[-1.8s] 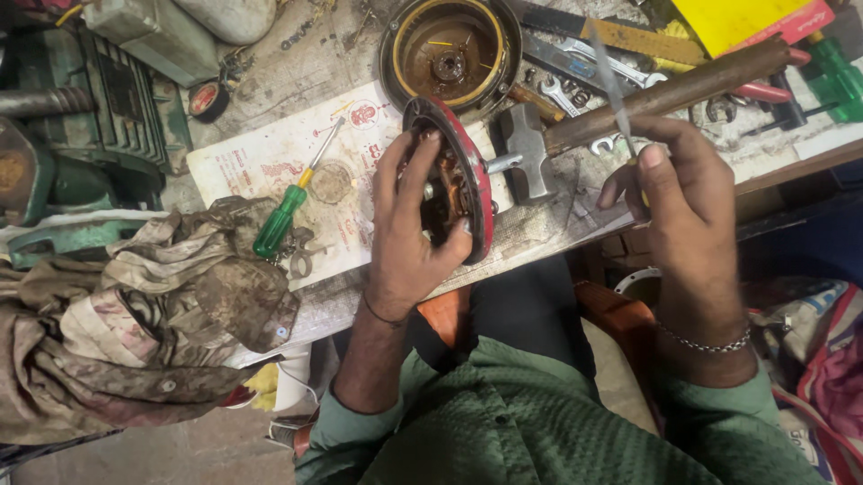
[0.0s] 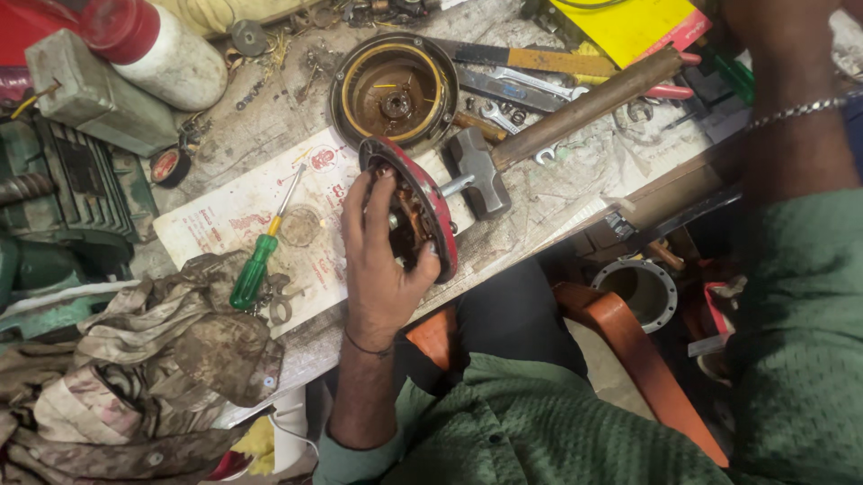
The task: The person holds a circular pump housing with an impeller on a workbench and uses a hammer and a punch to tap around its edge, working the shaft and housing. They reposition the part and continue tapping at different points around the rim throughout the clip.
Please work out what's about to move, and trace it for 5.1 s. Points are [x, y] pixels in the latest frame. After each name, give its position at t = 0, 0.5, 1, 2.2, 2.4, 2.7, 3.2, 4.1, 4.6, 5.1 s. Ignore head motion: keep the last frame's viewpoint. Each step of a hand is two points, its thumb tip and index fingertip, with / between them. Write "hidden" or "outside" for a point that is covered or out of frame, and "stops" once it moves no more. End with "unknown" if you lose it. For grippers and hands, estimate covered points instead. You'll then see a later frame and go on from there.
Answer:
slim dark metal file: hidden hidden hidden [522, 132] [505, 168] [476, 216] [464, 186] [465, 190] [468, 199] [473, 207]

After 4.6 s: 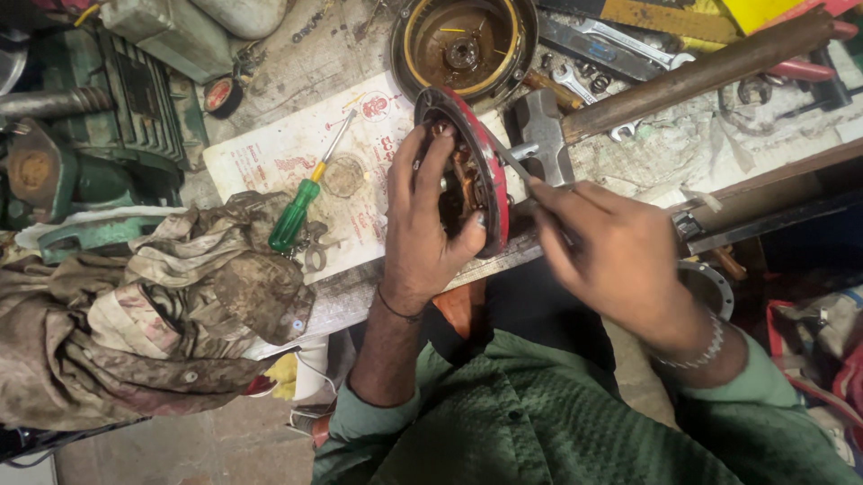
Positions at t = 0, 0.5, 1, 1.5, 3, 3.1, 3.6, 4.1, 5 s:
slim dark metal file: [522, 171] [526, 180] [534, 160] [527, 150] [530, 140] [515, 188] [532, 152] [524, 160] [528, 132]

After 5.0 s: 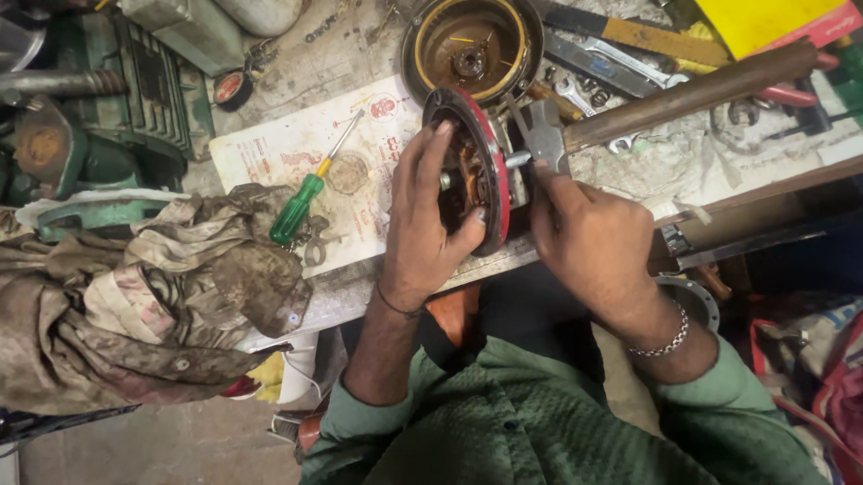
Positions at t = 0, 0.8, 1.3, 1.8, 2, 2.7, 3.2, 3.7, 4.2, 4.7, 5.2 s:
slim dark metal file: [529, 141] [526, 155] [529, 159] [526, 153] [527, 154] [522, 165] [517, 173] [515, 167] [516, 168] [519, 180] [522, 169]
left hand: [480, 215]/[440, 126] [487, 214]/[435, 127] [486, 213]/[437, 128] [489, 214]/[439, 127] [488, 214]/[439, 127] [488, 214]/[451, 131] [490, 218]/[456, 140] [481, 219]/[451, 146] [485, 220]/[451, 143] [481, 222]/[450, 144] [482, 211]/[443, 131]
right hand: [529, 213]/[531, 176] [555, 190]/[546, 167] [551, 204]/[549, 164] [552, 211]/[533, 149] [553, 208]/[541, 155] [541, 217]/[531, 172] [535, 229]/[524, 181] [540, 230]/[528, 182] [538, 226]/[527, 176] [540, 228]/[529, 182] [530, 233]/[527, 193]

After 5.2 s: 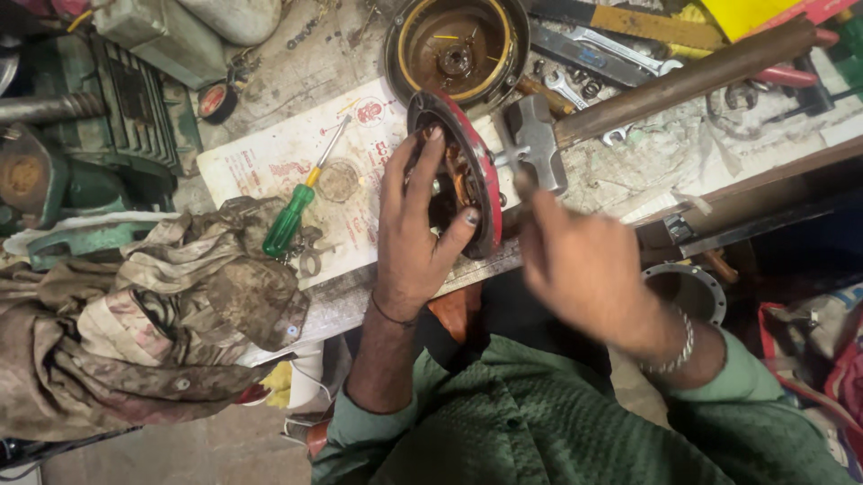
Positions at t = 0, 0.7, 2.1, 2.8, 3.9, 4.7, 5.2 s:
slim dark metal file: [516, 164] [502, 203] [506, 160] [503, 186] [521, 167] [507, 174] [505, 174]
left hand: [477, 210]/[433, 132] [475, 211]/[423, 127] [472, 210]/[420, 134] [474, 204]/[422, 129] [450, 207]/[405, 135] [454, 201]/[416, 140] [439, 197]/[407, 137]
right hand: [528, 229]/[523, 188] [519, 232]/[514, 190] [520, 222]/[514, 177] [519, 224]/[515, 176] [538, 217]/[541, 180] [525, 235]/[522, 182] [530, 231]/[525, 190]

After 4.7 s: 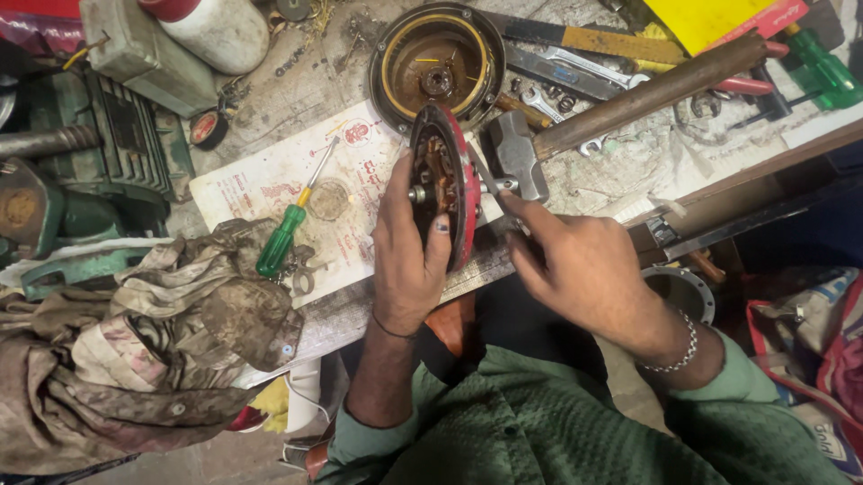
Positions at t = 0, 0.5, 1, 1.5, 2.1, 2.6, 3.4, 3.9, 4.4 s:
red round housing with copper windings and shaft: [445, 187] [435, 185] [442, 184] [446, 189] [447, 187] [445, 189] [456, 189] [434, 172] [463, 177]
slim dark metal file: [494, 186] [491, 186] [501, 186] [508, 177] [505, 172] [517, 166] [512, 180] [509, 164] [521, 158]
left hand: [443, 214]/[403, 157] [428, 211]/[395, 155] [445, 215]/[410, 151] [452, 227]/[420, 150] [462, 207]/[414, 141] [457, 220]/[410, 142] [505, 261]/[438, 145] [477, 202]/[398, 141] [530, 218]/[430, 140]
right hand: [514, 244]/[508, 193] [518, 240]/[511, 201] [515, 232]/[512, 194] [518, 227]/[516, 193] [523, 215]/[522, 187] [526, 204]/[539, 187] [522, 211]/[528, 186] [523, 199]/[527, 167] [545, 190]/[540, 163]

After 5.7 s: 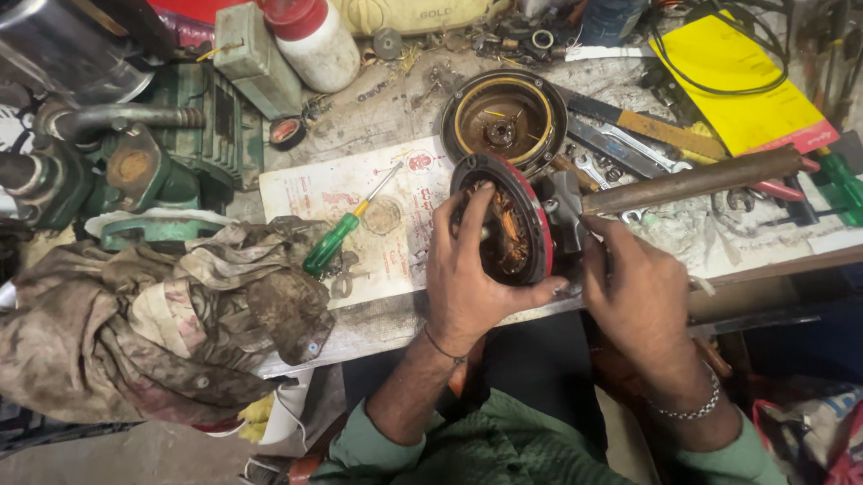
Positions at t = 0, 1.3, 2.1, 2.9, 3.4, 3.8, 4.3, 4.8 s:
slim dark metal file: [580, 220] [558, 223] [561, 217] [565, 225] [562, 222] stops
right hand: [590, 250]/[591, 223] [570, 253]/[570, 226] [573, 251]/[573, 224] [573, 257]/[572, 225] [574, 252]/[571, 226] [573, 250]/[572, 224] [573, 254]/[571, 228] [574, 255]/[575, 231]

